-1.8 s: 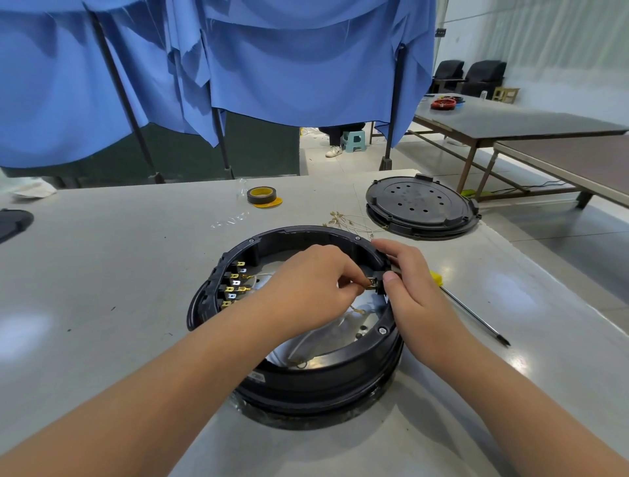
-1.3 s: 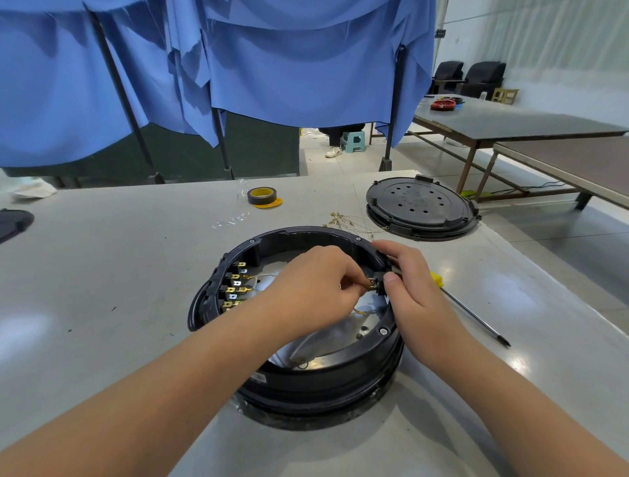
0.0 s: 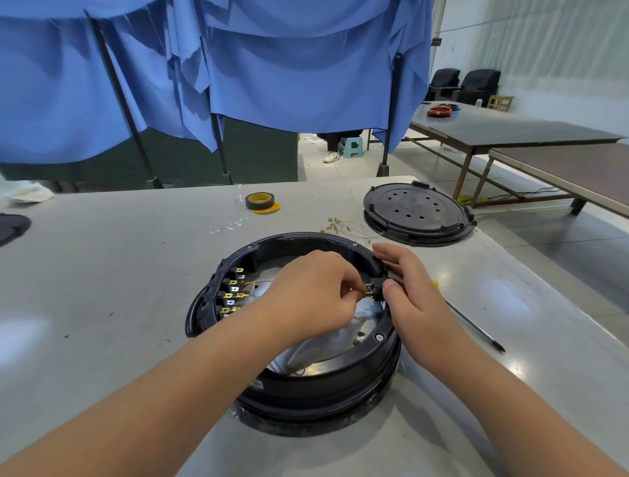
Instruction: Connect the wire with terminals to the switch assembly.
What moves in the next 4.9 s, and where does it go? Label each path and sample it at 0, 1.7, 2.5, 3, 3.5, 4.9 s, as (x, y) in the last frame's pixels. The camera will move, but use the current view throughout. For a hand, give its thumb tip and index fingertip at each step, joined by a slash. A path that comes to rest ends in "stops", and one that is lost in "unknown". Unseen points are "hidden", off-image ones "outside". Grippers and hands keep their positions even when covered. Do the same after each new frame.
round black appliance housing: (297, 329) (303, 321) (287, 320) (287, 320) (287, 320) (294, 325)
white wire with brass terminals: (354, 294) (338, 302) (338, 302) (338, 302) hidden hidden
white multi-terminal jumper wire: (344, 230) (334, 227) (281, 214) (253, 243) (272, 279) (261, 287)
left hand: (360, 287)/(373, 289) (261, 245)/(265, 246) (241, 191)/(262, 209) (255, 232)/(255, 223) (273, 257)/(278, 243) (240, 259)/(232, 267)
right hand: (386, 282)/(367, 247) (349, 224)/(334, 225) (264, 217)/(252, 210) (267, 255)/(253, 248) (271, 260)/(271, 251) (253, 279)/(253, 277)

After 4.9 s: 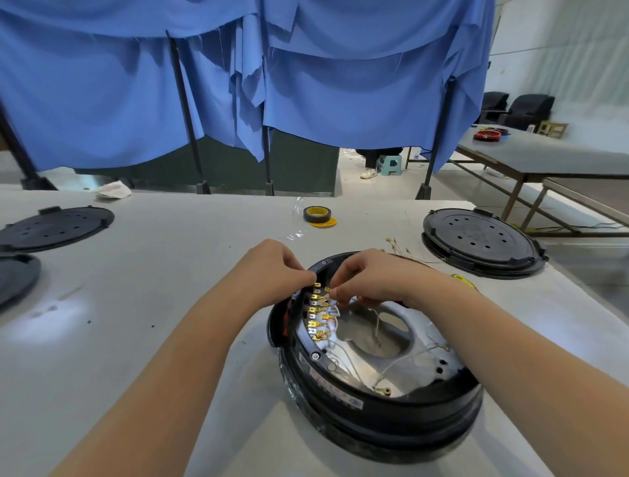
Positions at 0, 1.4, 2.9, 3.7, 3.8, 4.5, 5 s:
white multi-terminal jumper wire: (339, 303) (336, 313) (332, 321) (333, 327) (333, 328) (326, 320) (325, 318)
left hand: (316, 273)/(308, 279) (291, 290)/(302, 279) stops
right hand: (327, 293)/(329, 291) (321, 292)/(317, 293) (318, 307)/(320, 304) (331, 322)/(331, 314) (329, 327)/(325, 326) (313, 336)/(324, 333) (313, 338)/(326, 335)

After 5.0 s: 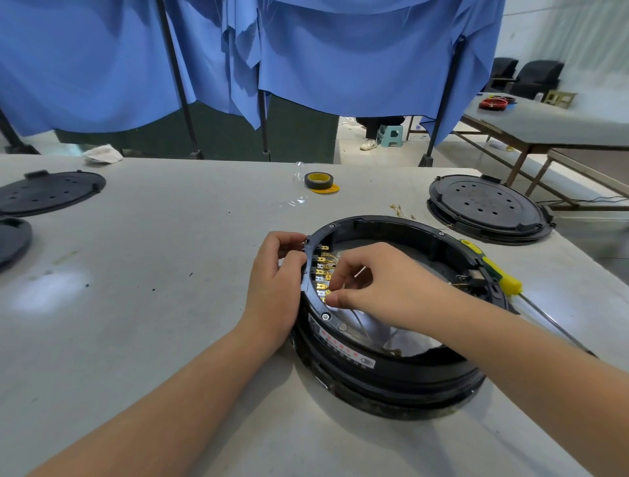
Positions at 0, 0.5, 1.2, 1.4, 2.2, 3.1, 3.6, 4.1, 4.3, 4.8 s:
left hand: (301, 254)/(312, 239) (298, 254)/(310, 239) (296, 254)/(310, 239) (296, 252)/(309, 239) (293, 255)/(310, 227) (295, 254)/(316, 230) (301, 248)/(308, 229) (323, 232)/(307, 221) (323, 232)/(310, 218) (320, 232)/(313, 215)
right hand: (320, 300)/(333, 296) (320, 298)/(334, 296) (320, 297)/(334, 294) (318, 298)/(333, 294) (314, 295)/(332, 293) (312, 292)/(332, 291) (328, 282)/(334, 276) (328, 276)/(340, 266) (327, 280)/(339, 268) (330, 282)/(339, 269)

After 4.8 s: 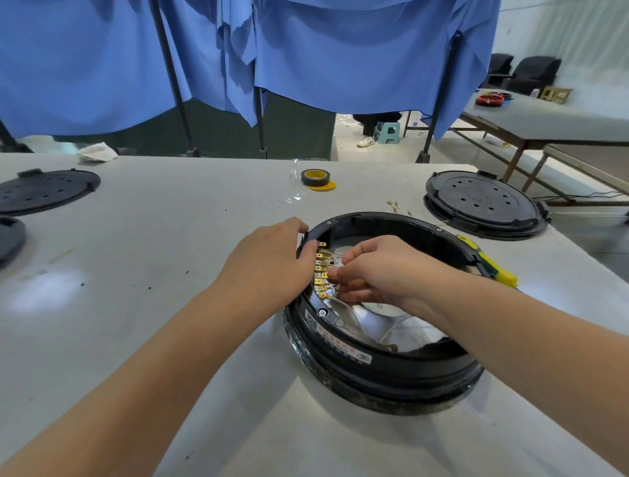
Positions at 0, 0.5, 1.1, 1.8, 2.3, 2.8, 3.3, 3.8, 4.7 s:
left hand: (317, 228)/(310, 211) (317, 228)/(312, 213) (314, 229)/(311, 214) (308, 232)/(307, 221) (307, 233)/(307, 221) (307, 234)/(308, 224) stops
right hand: (327, 279)/(336, 265) (323, 279)/(339, 265) (321, 276)/(345, 273) (314, 261)/(321, 263) (322, 269)/(324, 267) (320, 267)/(324, 265) (319, 267)/(332, 259) (314, 266)/(331, 250) (330, 257)/(342, 256)

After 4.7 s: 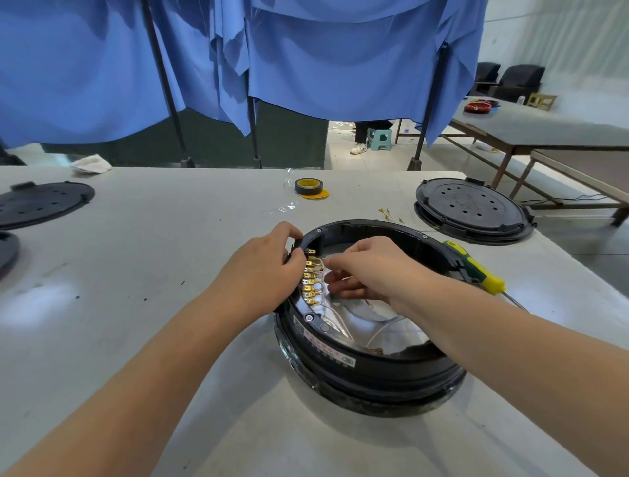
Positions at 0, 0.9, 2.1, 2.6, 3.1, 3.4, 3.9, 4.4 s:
thin white wire with end terminals: hidden (424, 229) (408, 173) (383, 205) (382, 208) (381, 215) (341, 223) (343, 252)
left hand: (301, 244)/(305, 235) (321, 224)/(320, 227) (326, 225)/(324, 223) (338, 210)/(335, 207) (334, 201)/(335, 219) (327, 204)/(333, 222) (329, 211)/(334, 221) (305, 231)/(287, 241)
right hand: (323, 265)/(334, 264) (420, 222)/(424, 219) (416, 181)/(415, 187) (394, 211)/(393, 219) (392, 212)/(392, 219) (388, 222)/(388, 225) (329, 229)/(337, 221) (329, 248)/(328, 251)

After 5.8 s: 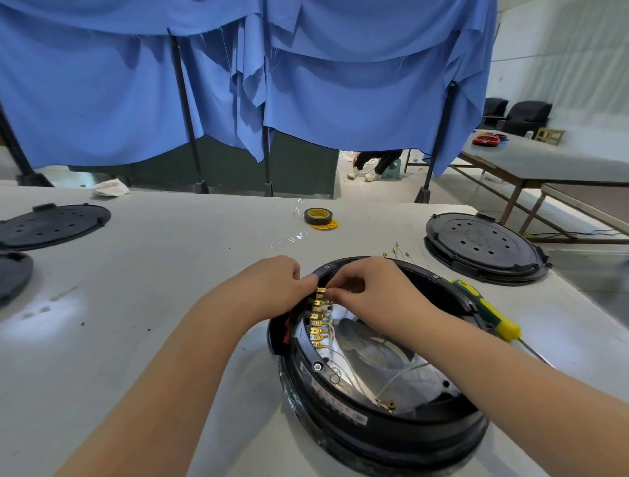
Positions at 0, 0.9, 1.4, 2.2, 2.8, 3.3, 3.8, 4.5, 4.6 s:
thin white wire with end terminals: (332, 292) (331, 292) (360, 299) stops
short white wire with ring terminal: hidden hidden (399, 245) (394, 254) (400, 232) (371, 274) (349, 274) (351, 330) (350, 331)
left hand: (317, 272)/(292, 291) (317, 271)/(293, 292) (331, 261)/(316, 266) (329, 262)/(316, 266) (330, 263)/(317, 267) (347, 271)/(343, 267) (329, 259)/(330, 272) (318, 300)/(281, 319) (319, 303)/(281, 325)
right hand: (324, 290)/(321, 291) (321, 288)/(322, 292) (397, 230)/(393, 233) (399, 261)/(407, 262) (399, 232)/(400, 241) (367, 271)/(371, 285) (342, 275)/(342, 271) (330, 332)/(339, 333) (331, 332)/(340, 334)

